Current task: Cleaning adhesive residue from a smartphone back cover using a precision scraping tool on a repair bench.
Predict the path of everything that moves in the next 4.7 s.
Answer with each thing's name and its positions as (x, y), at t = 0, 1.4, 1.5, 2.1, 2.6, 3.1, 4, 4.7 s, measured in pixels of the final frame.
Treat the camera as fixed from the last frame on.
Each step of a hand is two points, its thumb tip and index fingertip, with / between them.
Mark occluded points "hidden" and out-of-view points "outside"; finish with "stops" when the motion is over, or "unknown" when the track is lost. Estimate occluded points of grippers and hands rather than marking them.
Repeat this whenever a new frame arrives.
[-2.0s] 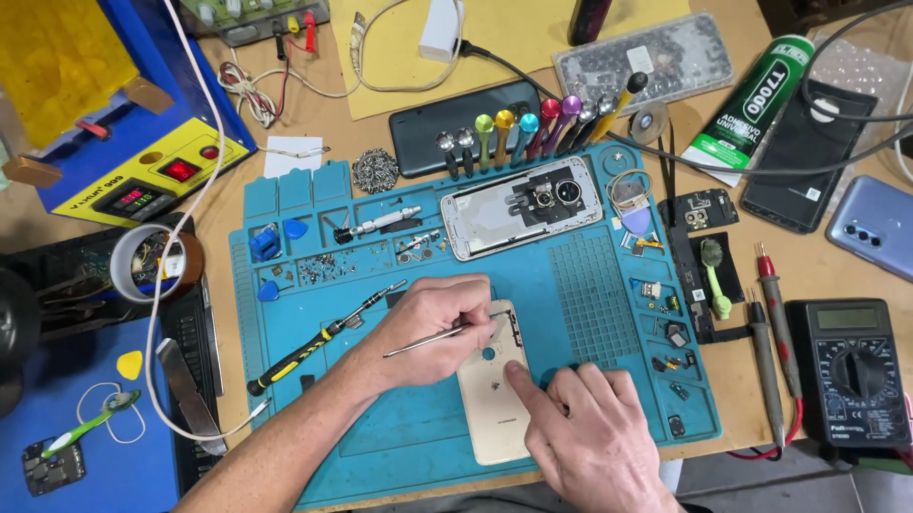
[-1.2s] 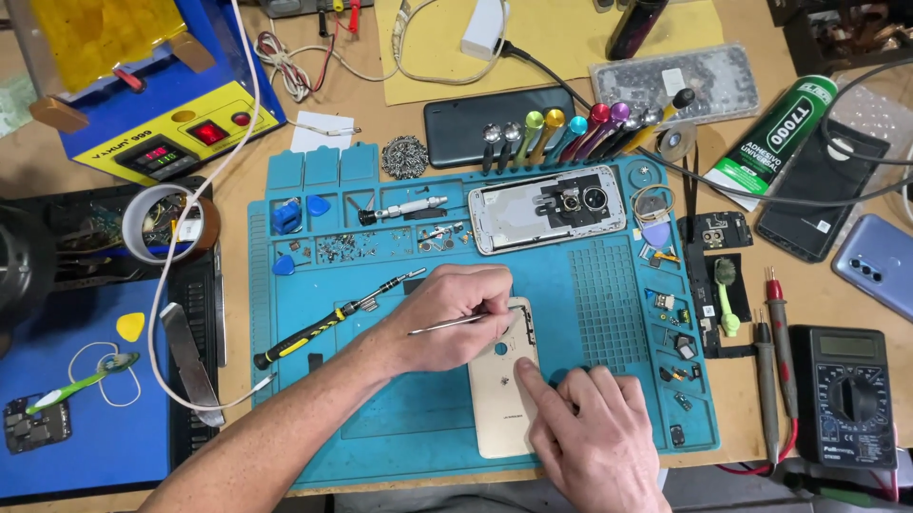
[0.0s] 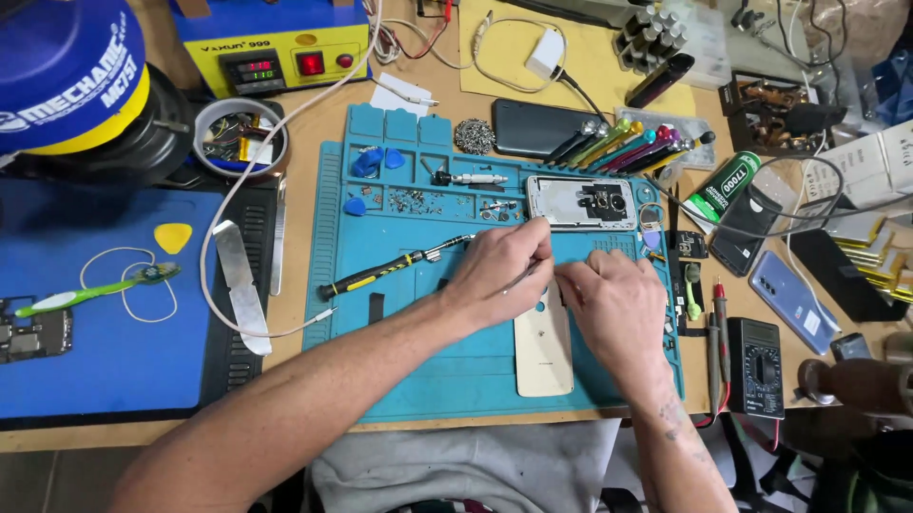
thin metal scraping tool: (519, 278) (523, 280) (524, 281) (523, 278) (523, 279) (526, 277) (536, 290) (537, 300)
left hand: (542, 253)/(533, 261) (554, 258)/(543, 266) (555, 260)/(544, 269) (555, 262)/(545, 265) (553, 262)/(544, 268) (555, 262)/(546, 268) (570, 283)/(554, 285) (556, 280)/(552, 282)
right hand: (562, 276)/(568, 277) (607, 315)/(592, 318) (620, 320)/(605, 318) (621, 330)/(621, 305) (639, 325)/(626, 336) (630, 310)/(613, 317) (615, 310)/(592, 292) (554, 328)/(570, 295)

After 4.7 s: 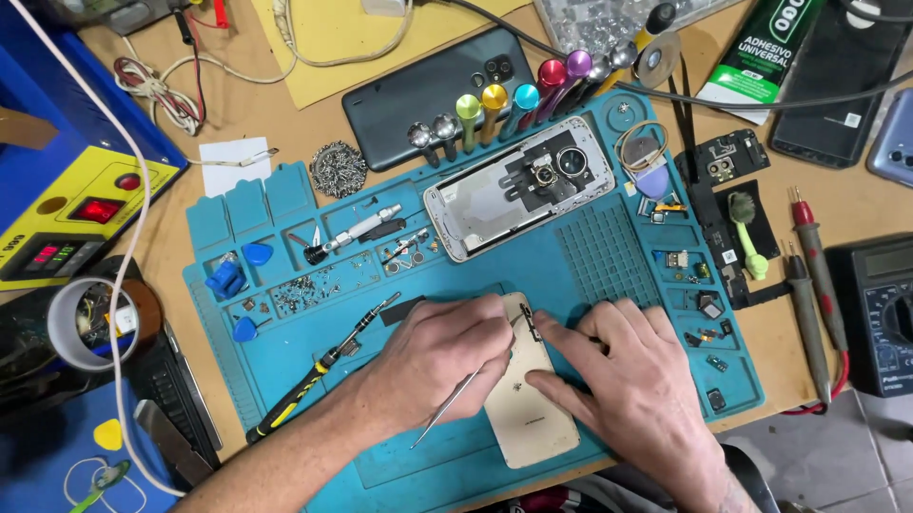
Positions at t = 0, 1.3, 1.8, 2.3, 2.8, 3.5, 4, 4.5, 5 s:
thin metal scraping tool: (466, 382) (467, 368) stops
left hand: (497, 329)/(477, 354) (518, 325)/(482, 353) (520, 328)/(484, 352) (519, 329)/(483, 354) (518, 329)/(477, 354) (508, 325)/(478, 351) stops

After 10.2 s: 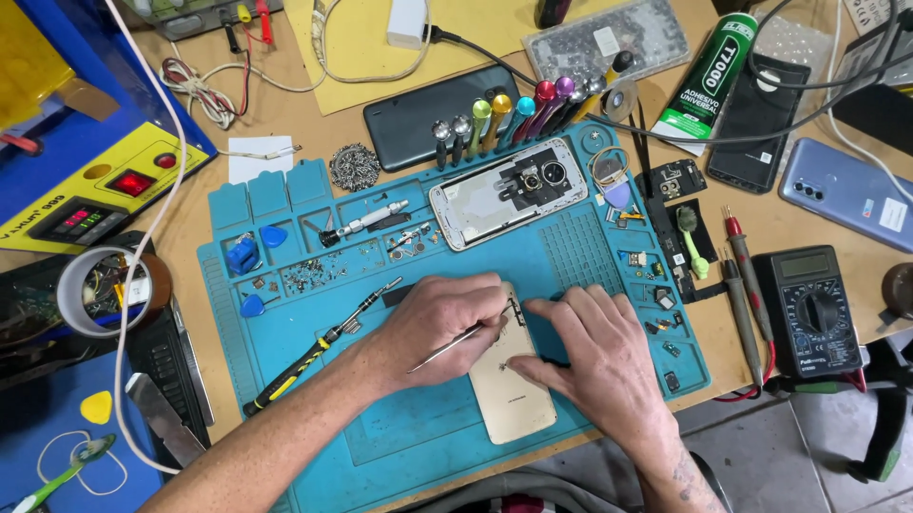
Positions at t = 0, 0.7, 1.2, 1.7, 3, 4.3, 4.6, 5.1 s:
thin metal scraping tool: (462, 336) (460, 340) (462, 344) (462, 343) (461, 338) (429, 321) (431, 314) (414, 310)
pale gold phone back cover: (505, 366) (503, 366) (501, 367) (499, 367) (498, 367) (501, 360) (532, 338) (528, 345)
left hand: (492, 311)/(474, 328) (492, 308)/(469, 326) (501, 311)/(474, 331) (506, 312)/(473, 331) (504, 307)/(472, 326) (482, 294)/(462, 312) stops
right hand: (510, 363)/(531, 308) (506, 363)/(532, 307) (506, 362)/(535, 310) (508, 362)/(537, 311) (507, 362)/(536, 310) (493, 304)/(505, 269) (507, 258)/(523, 268) (497, 309)/(506, 268)

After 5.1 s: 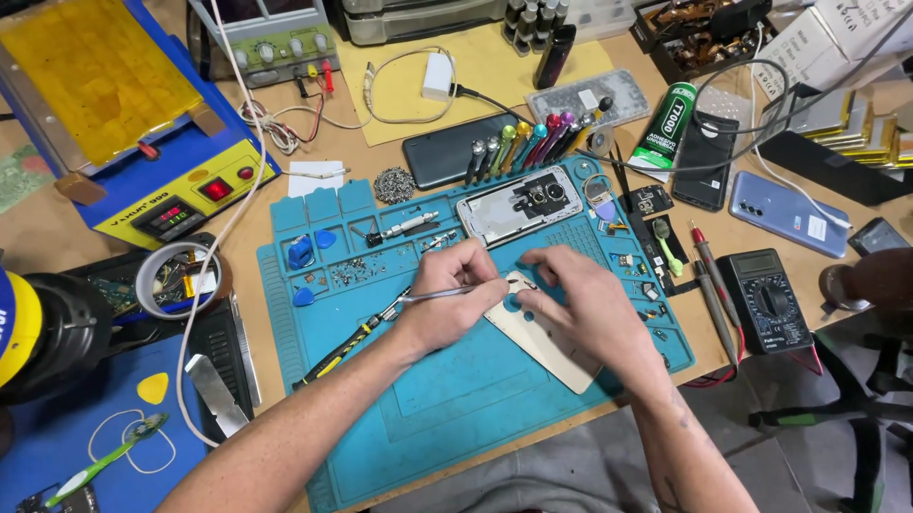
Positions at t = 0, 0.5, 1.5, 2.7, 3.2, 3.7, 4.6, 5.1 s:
thin metal scraping tool: (452, 292) (468, 289) (488, 373) hidden hidden hidden (470, 324) (487, 334)
pale gold phone back cover: (544, 333) (550, 333) (560, 355) (560, 355) (560, 355) (560, 355) (511, 361) (510, 357)
left hand: (505, 283)/(497, 286) (517, 291)/(507, 292) (533, 352)/(516, 360) unknown
right hand: (519, 297)/(525, 263) (551, 280)/(550, 293) (509, 267)/(529, 263) (613, 307)/(602, 306) (742, 377)/(741, 374) outside (514, 419)/(530, 359) (509, 406)/(509, 359)

